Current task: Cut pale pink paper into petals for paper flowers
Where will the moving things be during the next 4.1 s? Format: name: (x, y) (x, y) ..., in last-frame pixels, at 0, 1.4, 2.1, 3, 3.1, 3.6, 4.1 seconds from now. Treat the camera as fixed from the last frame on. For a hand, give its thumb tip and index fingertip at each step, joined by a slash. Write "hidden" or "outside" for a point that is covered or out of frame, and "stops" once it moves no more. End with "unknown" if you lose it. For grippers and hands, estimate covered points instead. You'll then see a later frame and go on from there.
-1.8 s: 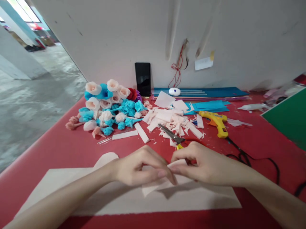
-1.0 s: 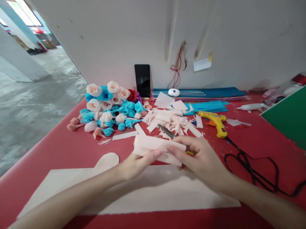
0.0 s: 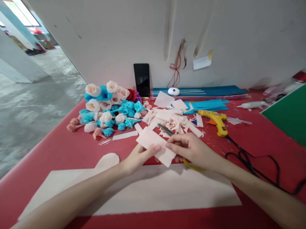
folded pale pink paper: (156, 146) (135, 109) (134, 103) (133, 109) (132, 108) (132, 110) (141, 123)
scissors with red and yellow handles: (177, 141) (210, 113) (192, 137) (194, 140) (192, 141) (192, 142) (189, 144)
left hand: (161, 145)/(161, 148) (146, 105)/(142, 110) (139, 98)/(139, 108) (140, 105)/(137, 115) (140, 106)/(138, 114) (138, 106)/(140, 114) (149, 123)/(151, 125)
right hand: (165, 146)/(168, 153) (196, 126)/(192, 134) (197, 151)/(182, 157) (200, 158)/(177, 161) (200, 158)/(179, 159) (197, 159)/(176, 158) (191, 156)/(176, 163)

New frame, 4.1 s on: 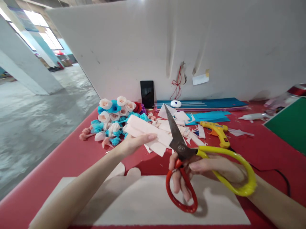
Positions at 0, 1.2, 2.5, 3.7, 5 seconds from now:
folded pale pink paper: (147, 134) (144, 134) (148, 138) hidden (178, 151)
scissors with red and yellow handles: (187, 153) (182, 158) (180, 160) (189, 150) (201, 131)
left hand: (154, 135)/(155, 136) (148, 140)/(153, 135) (152, 143)/(157, 141) unknown
right hand: (190, 165)/(177, 170) (192, 180)/(168, 176) (177, 160)/(173, 180) (197, 154)/(192, 169) (182, 140)/(183, 135)

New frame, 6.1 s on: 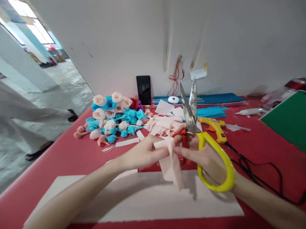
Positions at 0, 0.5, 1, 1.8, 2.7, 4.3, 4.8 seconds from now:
folded pale pink paper: (170, 160) (169, 159) (169, 166) (136, 113) (137, 115) (144, 123) (144, 123)
scissors with red and yellow handles: (193, 128) (194, 129) (197, 128) (179, 152) (177, 159) hidden hidden
left hand: (172, 147)/(163, 159) (172, 144)/(164, 158) (175, 153)/(166, 166) (135, 107)/(134, 111) (133, 107)/(136, 109) (139, 112)/(147, 118) (138, 110)/(148, 116)
right hand: (174, 145)/(177, 145) (175, 146)/(185, 148) (176, 143)/(181, 147) (183, 172)/(165, 170) (184, 181)/(170, 176) unknown

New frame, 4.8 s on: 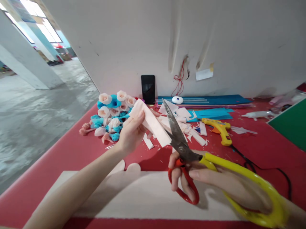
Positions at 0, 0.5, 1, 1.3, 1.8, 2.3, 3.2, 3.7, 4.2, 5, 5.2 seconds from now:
folded pale pink paper: (151, 123) (153, 125) (159, 129) (159, 130) (163, 134) (161, 134) (156, 133) (164, 133) (169, 134) (165, 134) (163, 135)
left hand: (145, 109)/(154, 116) (144, 113)/(158, 119) (149, 117)/(163, 122) (148, 118)/(164, 122) (150, 123)/(167, 129) (155, 124)/(164, 129) (152, 119)/(154, 118) (160, 122)/(162, 122) (162, 127)/(161, 130) stops

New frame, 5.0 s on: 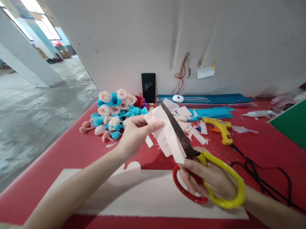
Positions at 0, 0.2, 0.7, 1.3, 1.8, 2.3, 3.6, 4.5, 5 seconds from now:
folded pale pink paper: (165, 132) (164, 134) (162, 128) (151, 122) (155, 125) (175, 147) (186, 154) (183, 155) (189, 154)
scissors with red and yellow handles: (192, 155) (187, 151) (195, 130) (188, 136) (181, 151) (184, 153) stops
left hand: (163, 123)/(161, 124) (163, 125)/(161, 126) (163, 121)/(161, 123) (150, 119)/(142, 126) (153, 113)/(144, 125) (175, 135)/(159, 148) (169, 143)/(182, 152) (166, 146)/(183, 155) (178, 152)/(190, 145)
right hand: (180, 158)/(197, 196) (187, 151)/(183, 185) (193, 126)/(186, 141) (180, 140)/(183, 141) (187, 154)/(184, 154) (180, 146)/(188, 152) (200, 146)/(189, 148) (194, 142)/(187, 151) (189, 136)/(188, 144)

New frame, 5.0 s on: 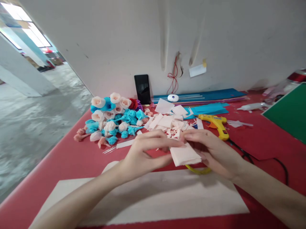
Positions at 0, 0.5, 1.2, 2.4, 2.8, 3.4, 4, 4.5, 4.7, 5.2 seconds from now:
folded pale pink paper: (185, 155) (176, 141) (179, 150) (172, 146) (172, 143) (172, 142) (164, 128) (152, 120) (138, 112) (147, 116)
scissors with red and yellow handles: (182, 153) (182, 153) (182, 153) (182, 153) (182, 153) (182, 153) (182, 153) (176, 148) (177, 132) (173, 153)
left hand: (173, 153)/(184, 145) (170, 138)/(171, 144) (164, 125)/(180, 152) (175, 151)/(168, 163) (171, 143)/(156, 155) (165, 137)/(160, 156) (164, 130)/(151, 146) (151, 123)/(149, 143) (139, 116)/(141, 134) (149, 120)/(148, 143)
right hand: (183, 135)/(183, 144) (183, 134)/(177, 139) (190, 146)/(186, 149) (179, 147)/(184, 154) (176, 142)/(185, 151) (177, 142)/(186, 149) (192, 157)/(180, 142) (189, 150)/(180, 145) (179, 138)/(175, 135) (176, 153)/(170, 154)

